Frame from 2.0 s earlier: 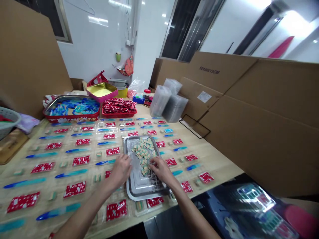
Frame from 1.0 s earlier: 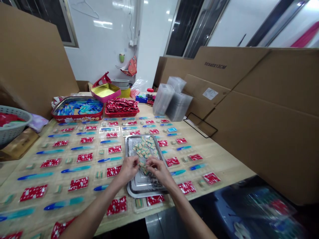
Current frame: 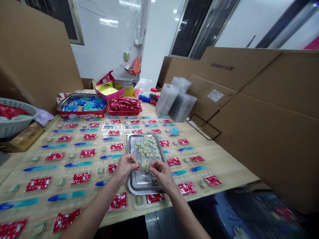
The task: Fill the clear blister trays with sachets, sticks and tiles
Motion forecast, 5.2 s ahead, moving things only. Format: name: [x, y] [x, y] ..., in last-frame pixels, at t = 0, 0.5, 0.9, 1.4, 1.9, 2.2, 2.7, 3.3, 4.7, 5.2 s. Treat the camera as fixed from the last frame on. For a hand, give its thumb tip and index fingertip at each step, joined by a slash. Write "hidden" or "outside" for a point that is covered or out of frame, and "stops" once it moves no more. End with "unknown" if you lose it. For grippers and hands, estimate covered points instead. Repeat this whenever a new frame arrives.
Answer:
small stack of green-beige tiles: [138, 163] [137, 162] [139, 167] [140, 168] [141, 168] [142, 168] [140, 170] [141, 167] [140, 175] [140, 175]
left hand: [140, 165]/[136, 162] [140, 165]/[134, 163] [139, 168]/[136, 165] [140, 166]/[138, 165] [140, 170]/[141, 167] [141, 169]/[141, 168] [139, 173]/[141, 172] [139, 173]/[144, 171] [135, 180]/[141, 176] [134, 177]/[141, 177]
right hand: [148, 167]/[151, 168] [151, 165]/[153, 166] [146, 166]/[148, 165] [141, 169]/[143, 168] [142, 168]/[145, 168] [143, 168]/[145, 168] [147, 166]/[146, 165] [148, 164]/[147, 165] [145, 181]/[143, 178] [145, 180]/[142, 177]

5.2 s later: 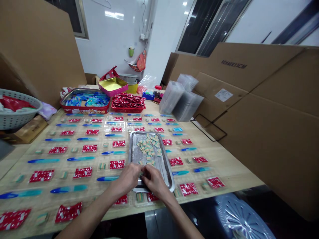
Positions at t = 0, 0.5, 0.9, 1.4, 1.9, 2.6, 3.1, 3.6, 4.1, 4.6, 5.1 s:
small stack of green-beige tiles: [141, 173] [142, 174] [143, 176] [144, 176] [144, 177] [145, 177] [145, 177] [145, 174] [124, 150] [108, 123] [107, 126]
left hand: [136, 174]/[142, 175] [138, 178]/[143, 175] [139, 179]/[144, 177] [139, 178]/[143, 176] [140, 179]/[144, 179] [140, 179]/[144, 179] [141, 179]/[145, 178] [142, 177]/[146, 177] [122, 157]/[124, 150] [103, 154]/[105, 152] [104, 156]/[107, 154]
right hand: [146, 178]/[143, 175] [147, 180]/[144, 175] [148, 181]/[144, 178] [148, 181]/[144, 177] [148, 182]/[146, 178] [148, 182]/[147, 178] [148, 181]/[146, 178] [149, 178]/[142, 176] [128, 149]/[128, 150] [109, 127]/[108, 127] [110, 129]/[109, 131]

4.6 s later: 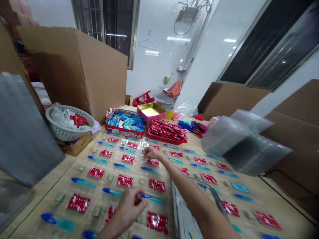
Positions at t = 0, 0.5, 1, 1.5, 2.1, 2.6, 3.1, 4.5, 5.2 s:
left hand: [144, 203]/[146, 199] [145, 207]/[148, 203] [168, 227]/[168, 224] outside outside outside outside outside outside
right hand: [146, 158]/[145, 157] [146, 159]/[144, 161] [181, 180]/[177, 181] outside outside outside outside unknown

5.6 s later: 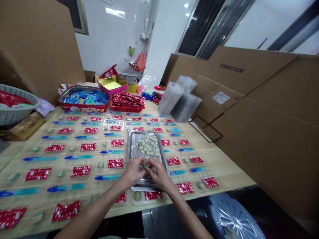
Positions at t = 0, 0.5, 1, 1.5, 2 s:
small stack of green-beige tiles: [143, 167] [144, 169] [144, 170] [146, 171] [115, 135]
left hand: [143, 171]/[147, 164] [142, 171]/[144, 170] [142, 171]/[144, 172] [143, 173]/[144, 172] [107, 154]/[108, 150]
right hand: [147, 168]/[144, 166] [147, 174]/[144, 169] [148, 174]/[146, 171] [147, 173]/[141, 170] [114, 136]/[116, 137]

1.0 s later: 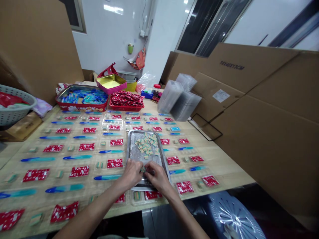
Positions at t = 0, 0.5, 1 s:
small stack of green-beige tiles: [143, 170] [145, 170] [114, 135]
left hand: [141, 171]/[143, 172] [143, 173]/[144, 172] [106, 154]/[107, 150]
right hand: [147, 174]/[145, 171] [147, 172]/[140, 170] [112, 136]/[115, 137]

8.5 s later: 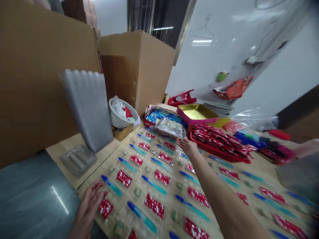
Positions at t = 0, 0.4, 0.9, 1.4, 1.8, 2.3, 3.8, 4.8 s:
clear blister tray with sachet, stick and tiles: [132, 229] [132, 229] [132, 229] [130, 233] [130, 231] [132, 232] [147, 192] [147, 195]
clear blister tray with sachet, stick and tiles: [151, 198] [151, 198] [151, 198] [151, 198] [151, 198] [151, 198] [155, 173] [154, 174]
left hand: [101, 191]/[99, 183] [101, 203]/[97, 183] [107, 206]/[105, 184] unknown
right hand: [182, 136]/[183, 138] [165, 200]/[164, 194] outside/[135, 217] outside/[134, 214] outside/[134, 212] outside/[132, 215] [144, 210]/[146, 176] [146, 213]/[144, 176]

